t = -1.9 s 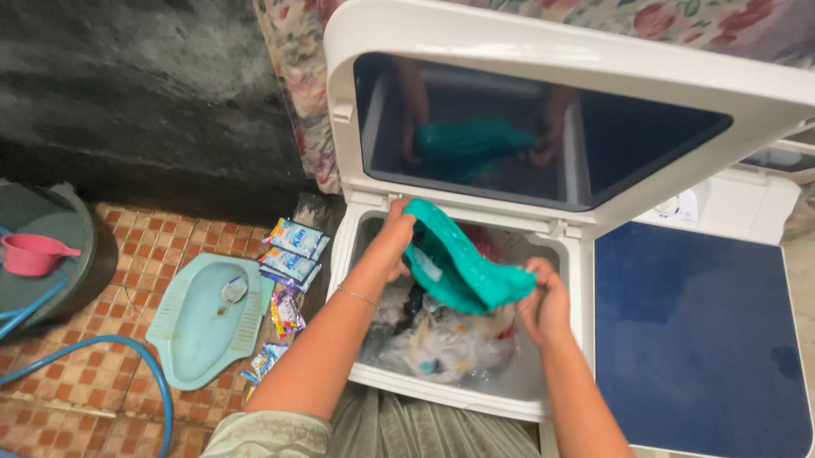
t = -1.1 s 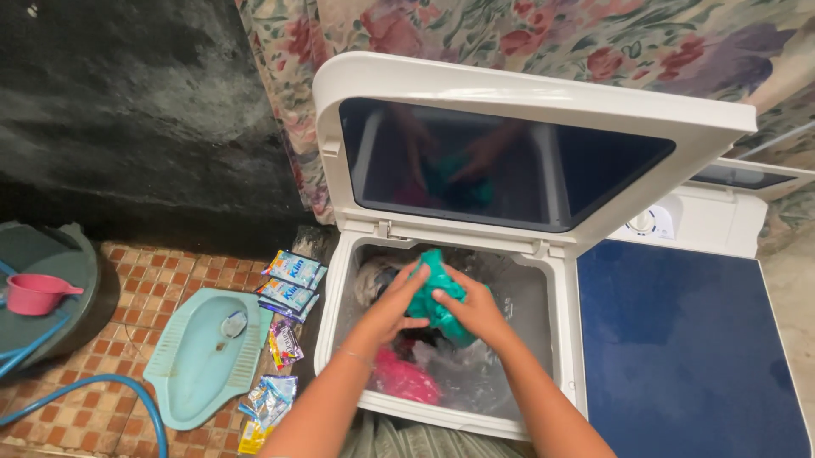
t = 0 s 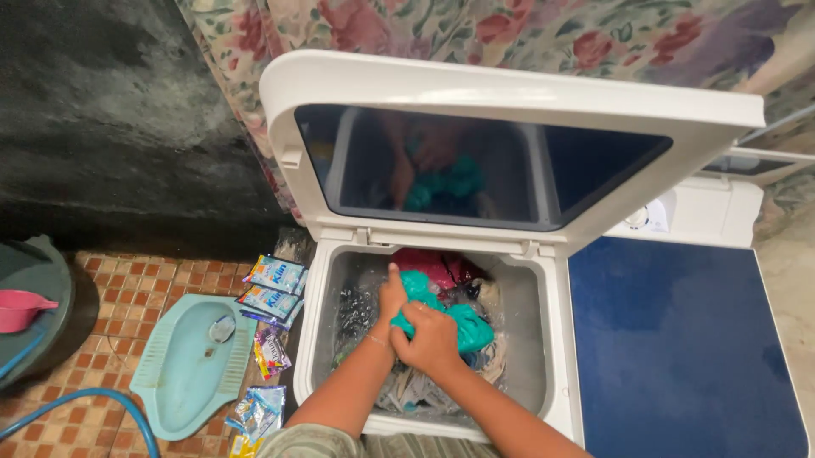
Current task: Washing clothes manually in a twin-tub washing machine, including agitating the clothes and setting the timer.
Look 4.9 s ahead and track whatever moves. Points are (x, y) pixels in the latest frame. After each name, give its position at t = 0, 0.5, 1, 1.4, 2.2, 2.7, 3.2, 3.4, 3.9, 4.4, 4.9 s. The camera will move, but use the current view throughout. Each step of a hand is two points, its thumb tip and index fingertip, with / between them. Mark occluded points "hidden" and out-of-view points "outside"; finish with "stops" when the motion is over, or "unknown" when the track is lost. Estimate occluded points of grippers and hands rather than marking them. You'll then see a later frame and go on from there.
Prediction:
teal garment: (448, 318) (446, 299) (453, 293) (438, 309) (474, 304) (458, 299) (452, 286) (429, 306) (445, 285) (441, 284) (442, 277)
left hand: (397, 263)/(413, 289) (391, 262)/(403, 282) (391, 263)/(404, 285) (414, 271)/(425, 288) (416, 276)/(425, 289) (402, 270)/(405, 288) (406, 264)/(414, 281) (411, 271)/(422, 283) (402, 272)/(416, 286) (405, 275)/(414, 284) (401, 281)/(413, 292)
right hand: (396, 326)/(407, 316) (387, 294)/(404, 302) (393, 294)/(399, 296) (434, 256)/(435, 271) (407, 281)/(417, 298) (383, 299)/(393, 310) (388, 294)/(396, 303) (417, 252)/(425, 268) (379, 292)/(394, 303) (382, 299)/(389, 307) (386, 289)/(391, 298)

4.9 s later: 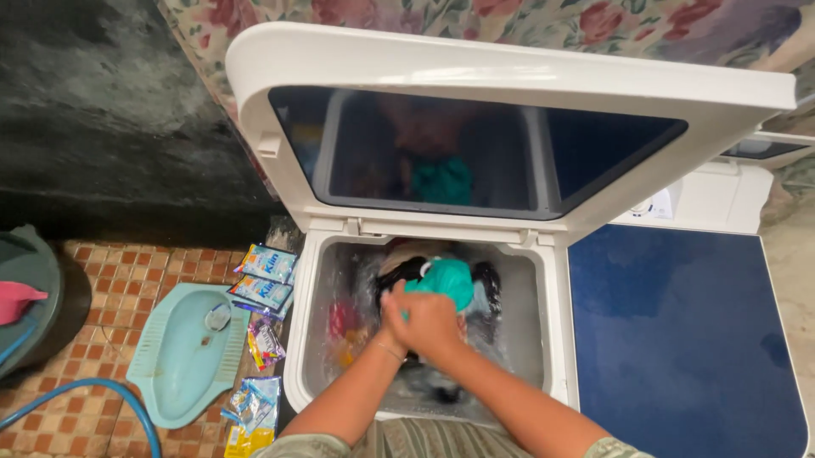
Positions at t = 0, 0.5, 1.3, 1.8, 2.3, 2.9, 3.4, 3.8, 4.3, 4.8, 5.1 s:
teal garment: (444, 282) (443, 298) (450, 283) (434, 290) (444, 283) (439, 283) (434, 282) (420, 308) (423, 312) (428, 310) (431, 279)
left hand: (402, 283)/(415, 296) (413, 273)/(423, 284) (407, 275)/(416, 291) (400, 279)/(402, 292) (400, 274)/(408, 281) (392, 277)/(401, 291) (388, 276)/(400, 284) (401, 273)/(409, 287) (407, 277)/(417, 289) (410, 278)/(421, 291) (390, 277)/(411, 284)
right hand: (385, 300)/(391, 308) (410, 264)/(415, 275) (394, 271)/(406, 288) (375, 306)/(383, 316) (391, 289)/(398, 297) (369, 306)/(382, 317) (376, 298)/(385, 307) (415, 257)/(419, 273) (419, 241)/(422, 259) (424, 240)/(428, 259) (370, 306)/(380, 313)

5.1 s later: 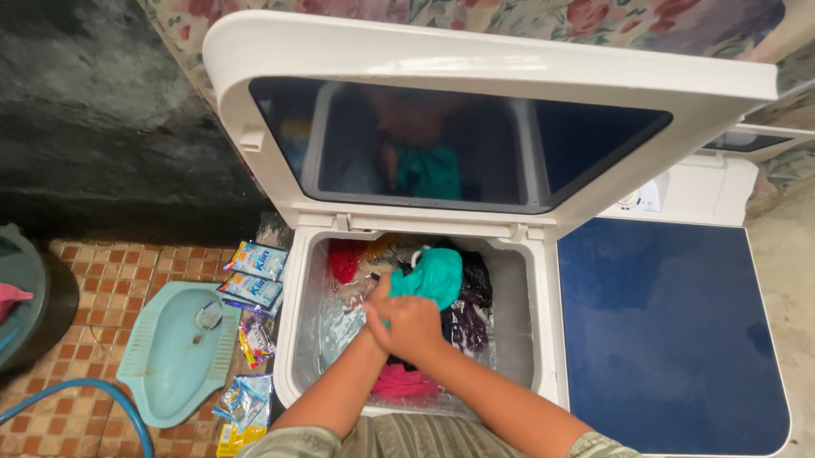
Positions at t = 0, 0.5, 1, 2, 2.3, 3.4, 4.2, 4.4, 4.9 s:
teal garment: (432, 277) (434, 285) (416, 308) (415, 305) (420, 305) (422, 348) (451, 326) (423, 361) (432, 320)
left hand: (389, 275)/(411, 282) (393, 276)/(407, 286) (401, 273)/(408, 285) (398, 274)/(408, 286) (389, 274)/(402, 281) (403, 309)/(416, 322) (382, 303)/(400, 315) (391, 309)/(404, 322) (376, 310)/(387, 321)
right hand: (371, 305)/(381, 312) (377, 292)/(382, 295) (398, 254)/(404, 267) (412, 235)/(416, 246) (383, 268)/(394, 280) (405, 274)/(412, 286) (372, 351)/(379, 349) (388, 309)/(400, 319) (366, 363)/(375, 363)

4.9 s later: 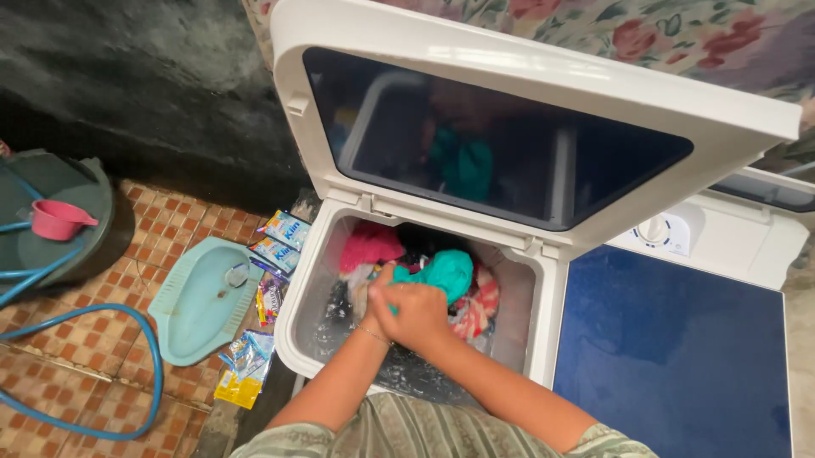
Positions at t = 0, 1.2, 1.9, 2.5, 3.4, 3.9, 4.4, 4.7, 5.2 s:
teal garment: (442, 275) (478, 286) (437, 301) (453, 286) (410, 331) (398, 370) stops
yellow garment: (473, 232) (473, 232) (473, 232) (473, 232) (473, 232) (374, 276) (379, 244) (454, 198) (438, 288)
light blue cloth: hidden hidden hidden (380, 268) (380, 268) (380, 268) (355, 260) (345, 316) hidden
left hand: (394, 264)/(402, 276) (410, 265)/(425, 276) (424, 271)/(438, 281) (427, 256)/(436, 268) (394, 314)/(383, 313) (358, 317)/(356, 314) (401, 303)/(370, 272) (415, 257)/(408, 247) (409, 252)/(432, 254)
right hand: (379, 288)/(386, 294) (397, 286)/(410, 292) (435, 241)/(439, 252) (431, 234)/(441, 252) (420, 319)/(420, 318) (397, 297)/(391, 288) (405, 231)/(396, 241) (515, 146)/(499, 163) (440, 267)/(452, 256)

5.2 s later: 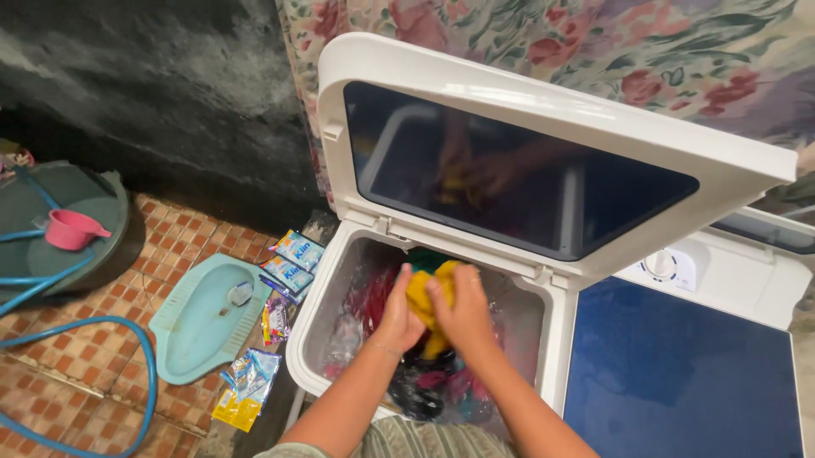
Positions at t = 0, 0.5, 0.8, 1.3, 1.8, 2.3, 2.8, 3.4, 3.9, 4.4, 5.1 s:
yellow garment: (432, 300) (424, 290) (448, 333) (438, 313) (441, 318) (429, 312) (420, 314) (425, 316) (437, 336) (426, 336) (434, 331)
left hand: (407, 269)/(429, 272) (410, 276)/(426, 285) (445, 300)/(456, 303) (428, 286)/(437, 287) (431, 285)/(444, 292) (419, 281)/(428, 288) (407, 282)/(423, 287) (417, 284)/(425, 292) (430, 298)/(440, 301) (424, 298)/(434, 303) (422, 297)/(434, 304)
right hand: (435, 282)/(446, 273) (409, 290)/(413, 293) (446, 256)/(450, 277) (438, 255)/(443, 269) (440, 252)/(444, 266) (427, 268)/(434, 281) (421, 263)/(427, 272) (431, 269)/(439, 288) (427, 275)/(435, 284) (423, 276)/(427, 283) (421, 279)/(431, 304)

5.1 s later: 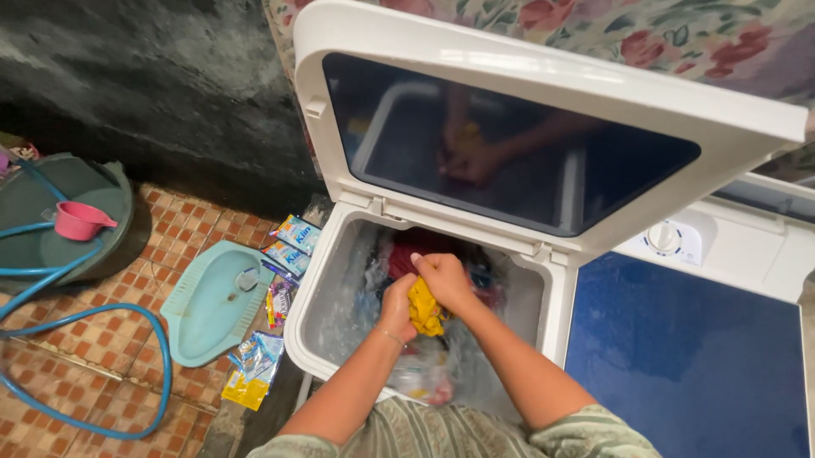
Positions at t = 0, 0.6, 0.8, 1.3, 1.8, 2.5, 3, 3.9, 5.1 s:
yellow garment: (425, 307) (427, 291) (405, 301) (416, 298) (428, 310) (425, 309) (428, 308) (395, 302) (414, 304)
left hand: (415, 274)/(427, 281) (403, 268)/(408, 271) (398, 268)/(411, 259) (404, 271)/(417, 277) (420, 280)/(427, 283) (414, 277)/(424, 282) (418, 281)/(432, 285) (388, 264)/(401, 277) (403, 272)/(418, 278)
right hand: (414, 256)/(425, 280) (457, 243)/(428, 251) (416, 258)/(417, 257) (422, 261)/(431, 267) (426, 259)/(434, 262) (424, 259)/(433, 265) (432, 255)/(439, 261) (381, 289)/(394, 283) (418, 277)/(431, 286)

